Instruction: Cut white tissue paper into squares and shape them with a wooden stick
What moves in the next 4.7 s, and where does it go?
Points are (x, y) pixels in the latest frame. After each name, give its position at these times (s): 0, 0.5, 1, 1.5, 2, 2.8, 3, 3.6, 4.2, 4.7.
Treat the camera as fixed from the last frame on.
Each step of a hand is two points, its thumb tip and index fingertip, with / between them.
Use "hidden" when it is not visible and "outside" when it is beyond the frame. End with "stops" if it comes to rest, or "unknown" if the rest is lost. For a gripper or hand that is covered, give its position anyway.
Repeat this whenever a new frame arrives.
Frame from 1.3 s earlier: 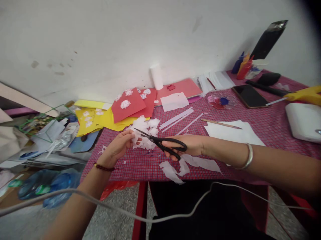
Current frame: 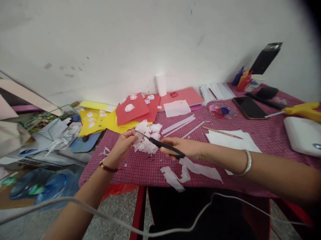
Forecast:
black-handled scissors: (157, 143) (158, 140) (155, 144) (160, 138) (156, 143) (155, 135) (156, 140) (153, 142) (156, 138) (159, 138)
white tissue paper strip: (131, 135) (134, 139) (136, 139) (133, 137) (134, 139) (130, 139) (132, 139) (138, 140) (132, 135) (134, 131)
right hand: (157, 151)/(159, 151) (159, 145)/(163, 150) (156, 149)/(159, 152) (160, 139)/(165, 144) (158, 148)/(161, 151) (158, 140)/(162, 147) (158, 143)/(164, 149) (154, 146)/(161, 150) (159, 139)/(161, 147) (164, 138)/(165, 145)

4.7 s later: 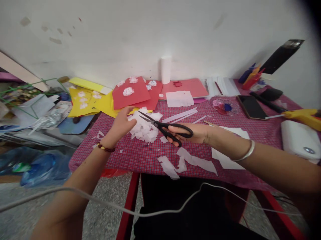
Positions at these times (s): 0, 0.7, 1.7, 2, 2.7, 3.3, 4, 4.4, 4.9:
black-handled scissors: (161, 127) (198, 134) (167, 139) (160, 136) (159, 137) (161, 134) (161, 136) (162, 131) (161, 134)
wide white tissue paper strip: (168, 167) (176, 168) (136, 137) (133, 135) (131, 132) (137, 132) (136, 131) (137, 128) (134, 127)
left hand: (136, 122)/(138, 111) (167, 174)/(181, 175) (140, 129)/(141, 125) (137, 128)/(139, 126) (137, 124)/(136, 129) (143, 123)/(143, 128) (143, 125)/(142, 130) (139, 122)/(143, 128) (137, 122)/(136, 125)
right hand: (168, 128)/(166, 135) (213, 142)/(204, 148) (177, 150)/(164, 147) (165, 143)/(159, 143) (162, 145)/(160, 145) (164, 139)/(162, 142) (164, 142)/(160, 143) (164, 137)/(165, 140) (165, 140)/(165, 143)

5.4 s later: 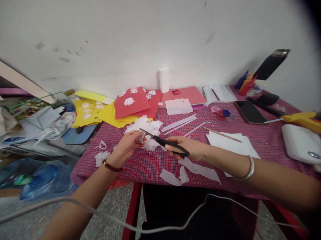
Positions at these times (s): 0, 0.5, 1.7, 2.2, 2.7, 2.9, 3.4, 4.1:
black-handled scissors: (160, 141) (163, 140) (163, 142) (195, 142) (226, 160) (233, 163) (249, 174) (251, 197)
wide white tissue paper strip: (141, 136) (137, 135) (136, 130) hidden hidden hidden hidden hidden
left hand: (145, 132)/(144, 137) (138, 131)/(139, 131) (138, 136)/(139, 124) (161, 139)/(161, 128) (190, 137)/(185, 136) (199, 139)/(197, 134) (236, 150)/(223, 148) (269, 185)/(248, 178)
right hand: (162, 147)/(163, 149) (167, 144)/(169, 150) (170, 144)/(169, 151) (214, 147)/(197, 154) (263, 167)/(219, 170) (274, 171)/(225, 175) (302, 185)/(239, 189) (307, 203)/(235, 213)

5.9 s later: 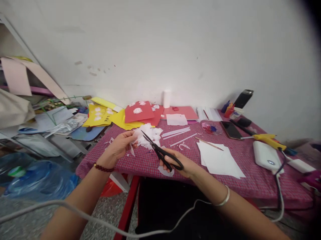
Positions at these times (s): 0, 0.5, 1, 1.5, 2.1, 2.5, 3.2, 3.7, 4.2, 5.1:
black-handled scissors: (156, 149) (155, 145) (156, 142) (154, 146) (155, 147) (159, 146) stops
long white tissue paper strip: (135, 140) (138, 138) (130, 139) (134, 139) (134, 135) (140, 126) (140, 139) stops
left hand: (141, 137)/(139, 137) (144, 134)/(141, 135) (135, 134)/(134, 134) (139, 135)/(137, 135) (138, 131)/(137, 130) (139, 127)/(136, 127) (145, 135)/(145, 131) (142, 133)/(143, 134) unknown
right hand: (164, 158)/(159, 157) (158, 150)/(156, 151) (159, 144)/(157, 151) (159, 147)/(156, 154) (161, 148)/(157, 156) (164, 147)/(161, 155) (165, 151)/(160, 155) (161, 147)/(161, 152) (160, 147)/(159, 154) (160, 148)/(161, 152)

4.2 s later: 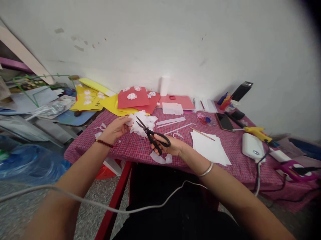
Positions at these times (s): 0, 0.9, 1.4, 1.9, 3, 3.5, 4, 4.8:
black-handled scissors: (149, 133) (150, 131) (149, 132) (149, 131) (156, 131) (191, 129) (188, 148) (170, 154)
long white tissue paper strip: (134, 124) (134, 124) (136, 124) (137, 124) (146, 114) hidden hidden hidden
bent white tissue paper strip: (161, 159) (161, 159) (161, 159) (161, 159) (161, 159) (163, 159) (162, 143) (148, 147)
right hand: (153, 134)/(151, 142) (153, 135)/(154, 139) (151, 134)/(151, 139) (152, 133)/(153, 139) (157, 142)/(158, 133) (194, 141)/(187, 138) (195, 174)/(183, 148) (182, 163)/(173, 168)

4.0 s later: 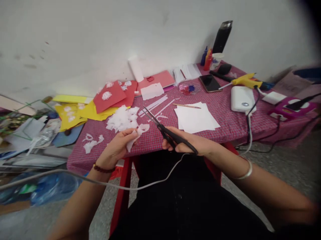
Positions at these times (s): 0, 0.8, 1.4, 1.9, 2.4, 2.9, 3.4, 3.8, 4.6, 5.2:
black-handled scissors: (164, 130) (145, 143) (150, 149) (150, 147) (148, 144) (148, 145) (144, 145) (135, 137) (131, 133) (133, 131)
bent white tissue paper strip: (137, 135) (125, 143) (122, 141) (123, 139) (129, 143) (123, 147) (116, 139) (117, 136) (109, 136) (105, 130)
left hand: (141, 135)/(139, 136) (127, 143)/(127, 133) (127, 141)/(124, 131) (125, 140)/(124, 126) (133, 141)/(129, 129) (124, 141)/(123, 143) (117, 133)/(114, 131) (120, 131)/(118, 130) (114, 131)/(111, 127) (107, 124)/(105, 118)
right hand: (174, 152)/(160, 131) (155, 147)/(154, 153) (161, 157)/(154, 155) (159, 157)/(152, 153) (162, 149)/(154, 153) (160, 147)/(153, 152) (152, 151)/(151, 152) (138, 144)/(139, 143) (136, 135)/(138, 140) (138, 131)/(140, 139)

